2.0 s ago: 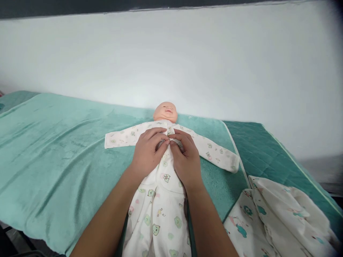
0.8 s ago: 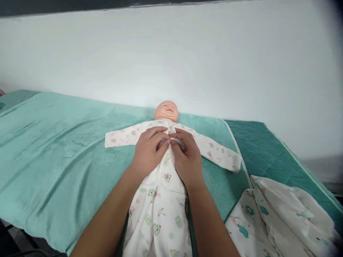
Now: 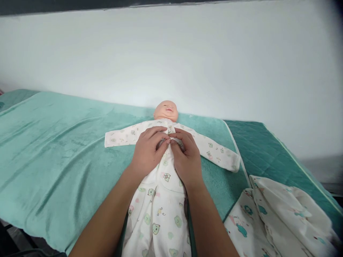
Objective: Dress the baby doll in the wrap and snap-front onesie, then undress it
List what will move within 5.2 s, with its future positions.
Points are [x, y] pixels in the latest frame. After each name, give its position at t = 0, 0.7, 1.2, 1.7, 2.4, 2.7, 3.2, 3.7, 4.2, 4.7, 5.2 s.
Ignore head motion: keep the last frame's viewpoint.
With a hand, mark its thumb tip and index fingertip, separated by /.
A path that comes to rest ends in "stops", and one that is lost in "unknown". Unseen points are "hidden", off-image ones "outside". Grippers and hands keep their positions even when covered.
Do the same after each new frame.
left hand: [167, 140]/[170, 142] [168, 140]/[173, 140] [164, 138]/[168, 136] [165, 140]/[169, 140] [165, 141]/[165, 148] [165, 139]/[171, 139] [163, 138]/[165, 138] [163, 140]/[164, 139] [158, 138]/[159, 142] [164, 139]/[164, 139] [160, 139]/[164, 139]
right hand: [174, 142]/[168, 137] [174, 142]/[169, 137] [175, 142]/[171, 136] [174, 142]/[170, 138] [176, 144]/[170, 145] [179, 145]/[170, 146] [175, 143]/[167, 138] [170, 135]/[164, 138] [169, 134]/[169, 131] [170, 135]/[166, 141] [170, 139]/[165, 140]

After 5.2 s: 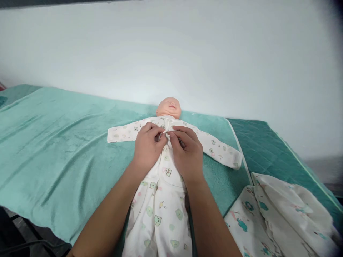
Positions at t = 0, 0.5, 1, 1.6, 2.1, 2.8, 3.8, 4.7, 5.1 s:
left hand: [163, 135]/[167, 135] [163, 133]/[163, 138] [163, 134]/[161, 139] [163, 139]/[168, 136] [166, 138]/[167, 135] [166, 135]/[167, 136] [162, 132]/[165, 128] [166, 135]/[167, 138] [166, 131]/[167, 133]
right hand: [173, 135]/[168, 135] [169, 138]/[166, 135] [169, 138]/[169, 140] [170, 139]/[167, 142] [174, 136]/[170, 136] [175, 137]/[170, 136] [165, 136]/[170, 140] [174, 134]/[176, 136] [173, 135]/[173, 132]

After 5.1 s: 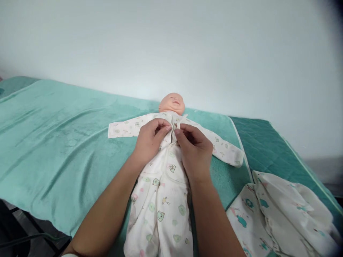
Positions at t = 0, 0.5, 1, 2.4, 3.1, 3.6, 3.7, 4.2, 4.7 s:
left hand: [170, 126]/[171, 129] [172, 128]/[171, 129] [176, 132]/[171, 129] [171, 152]/[168, 151] [172, 134]/[183, 130] [171, 130]/[176, 124] [171, 127]/[177, 120] [167, 117]/[177, 115] [163, 118]/[176, 115]
right hand: [177, 131]/[177, 128] [169, 135]/[173, 129] [167, 138]/[172, 134] [172, 157]/[177, 164] [178, 140]/[182, 125] [175, 141]/[180, 125] [174, 141]/[179, 125] [169, 125]/[174, 122] [172, 117]/[173, 123]

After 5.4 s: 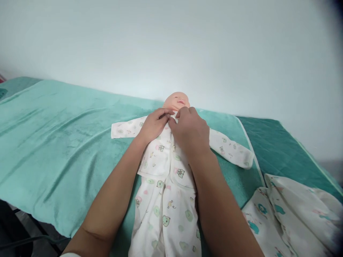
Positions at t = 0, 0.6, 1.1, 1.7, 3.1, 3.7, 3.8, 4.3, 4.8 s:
left hand: [168, 116]/[177, 114] [166, 119]/[179, 119] [175, 118]/[179, 116] [171, 114]/[171, 116] [181, 152]/[179, 153] [181, 149]/[175, 153] [181, 149]/[176, 153] [181, 148]/[174, 153] [183, 142]/[172, 149]
right hand: [174, 119]/[177, 118] [177, 122]/[178, 126] [180, 111]/[179, 114] [182, 120]/[175, 113] [178, 148]/[177, 152] [179, 150]/[182, 152] [178, 151]/[184, 153] [180, 148]/[184, 151] [188, 143]/[188, 149]

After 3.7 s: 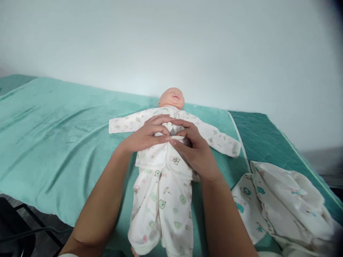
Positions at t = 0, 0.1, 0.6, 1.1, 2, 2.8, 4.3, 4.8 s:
left hand: [173, 139]/[169, 143] [173, 138]/[169, 143] [174, 138]/[168, 143] [175, 132]/[166, 139] [149, 118]/[156, 115] [141, 121]/[150, 113] [145, 119]/[150, 113] [145, 119]/[150, 118]
right hand: [172, 140]/[175, 142] [171, 140]/[176, 142] [173, 138]/[176, 141] [180, 133]/[180, 139] [191, 129]/[187, 123] [193, 128]/[186, 123] [194, 135]/[187, 125] [205, 133]/[198, 121]

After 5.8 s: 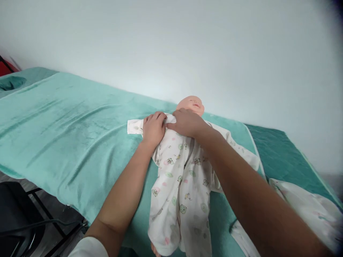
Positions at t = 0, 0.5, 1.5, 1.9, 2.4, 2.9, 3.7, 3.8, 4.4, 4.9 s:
white printed snap-front baby top: [186, 144] [187, 145] [195, 151] [191, 150] [217, 154] [218, 157] [214, 157] stops
baby doll in printed wrap romper: [184, 160] [184, 161] [196, 170] [191, 168] [199, 163] [181, 162] [177, 164] stops
left hand: [162, 123]/[167, 119] [157, 122]/[162, 120] [164, 127]/[170, 119] [157, 125]/[162, 122] [204, 126]/[210, 124] [221, 141]/[216, 141] [204, 128]/[207, 123] [204, 128]/[207, 124] [205, 123]/[208, 121] [201, 121]/[204, 120]
right hand: [167, 124]/[172, 120] [164, 129]/[167, 126] [177, 128]/[180, 123] [211, 127]/[207, 124] [233, 139]/[227, 132] [230, 138]/[224, 136] [241, 140]/[240, 131] [244, 141]/[247, 132] [249, 135]/[250, 133] [241, 139]/[244, 135]

